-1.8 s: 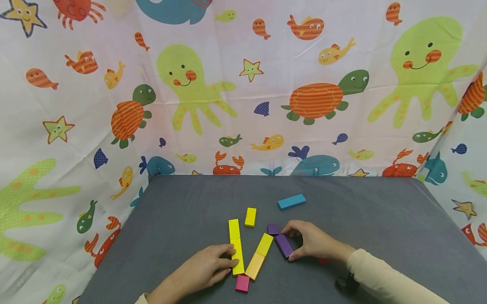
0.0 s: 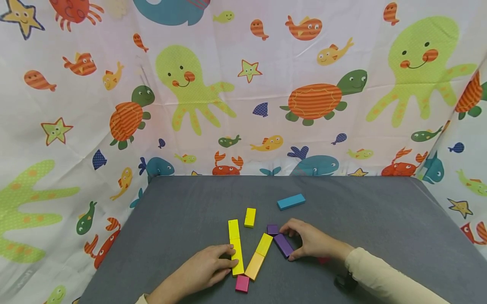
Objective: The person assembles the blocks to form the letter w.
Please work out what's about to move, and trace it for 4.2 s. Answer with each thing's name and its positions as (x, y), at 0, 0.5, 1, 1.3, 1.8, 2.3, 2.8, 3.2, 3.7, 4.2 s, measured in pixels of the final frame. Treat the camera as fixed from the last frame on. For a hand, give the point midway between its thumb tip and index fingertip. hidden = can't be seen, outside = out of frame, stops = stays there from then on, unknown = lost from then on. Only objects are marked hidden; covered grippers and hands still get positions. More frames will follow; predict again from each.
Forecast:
short yellow block: (250, 218) (250, 218) (250, 218) (250, 218) (250, 218) (249, 217) (251, 210) (259, 208) (288, 244) (301, 269)
right hand: (284, 244) (278, 224) (258, 213) (255, 215) (254, 217) (254, 217) (255, 209) (264, 208) (291, 240) (305, 262)

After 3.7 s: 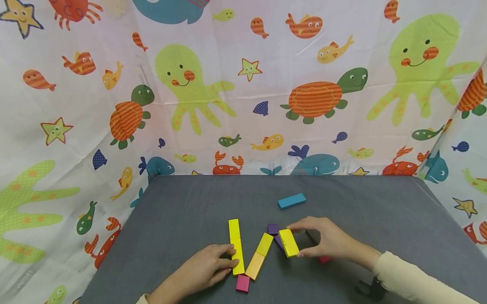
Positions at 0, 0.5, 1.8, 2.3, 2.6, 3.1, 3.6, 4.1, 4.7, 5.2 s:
short yellow block: (288, 243) (302, 268) stops
right hand: (292, 239) (305, 262) (301, 263) stops

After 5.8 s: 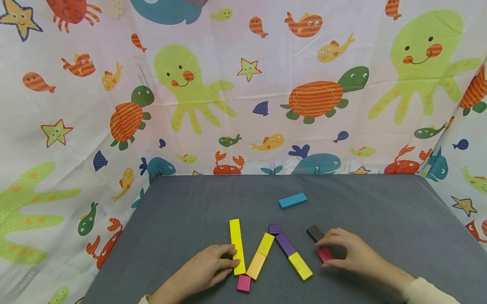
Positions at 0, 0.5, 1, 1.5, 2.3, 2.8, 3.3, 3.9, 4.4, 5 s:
pink square block: (324, 254) (324, 254) (325, 256) (324, 262) (319, 283) (317, 286) stops
right hand: (318, 254) (326, 256) (326, 254) (324, 260) (321, 284) (320, 286) (318, 287) (318, 285) (322, 237) (303, 202)

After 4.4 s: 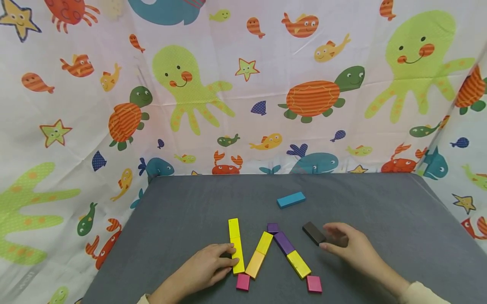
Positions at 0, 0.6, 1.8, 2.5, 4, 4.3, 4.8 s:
long blue block: (291, 199) (291, 199) (290, 200) (292, 198) (318, 242) (320, 250) (321, 256)
right hand: (320, 235) (301, 201) (293, 200) (296, 199) (319, 240) (320, 247) (320, 255)

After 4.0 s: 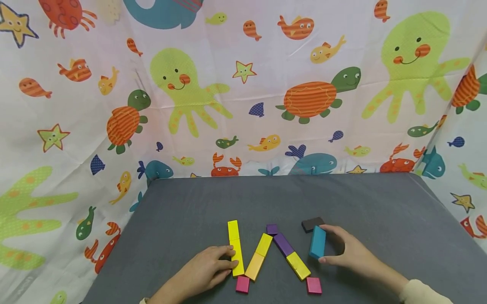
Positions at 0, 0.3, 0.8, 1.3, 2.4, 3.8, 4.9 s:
long blue block: (317, 242) (319, 251) (320, 256) stops
dark brown block: (313, 224) (313, 224) (313, 224) (313, 224) (313, 224) (312, 221) (321, 218)
right hand: (318, 241) (319, 248) (320, 256) (319, 258) (320, 257) (313, 225) (321, 219)

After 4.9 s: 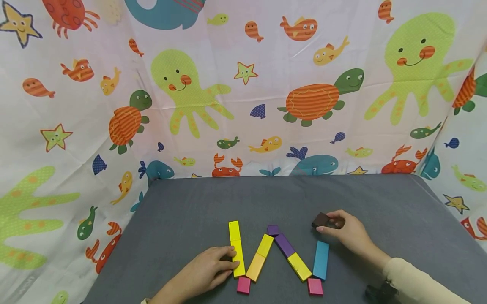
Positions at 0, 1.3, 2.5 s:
dark brown block: (322, 221) (325, 231) hidden

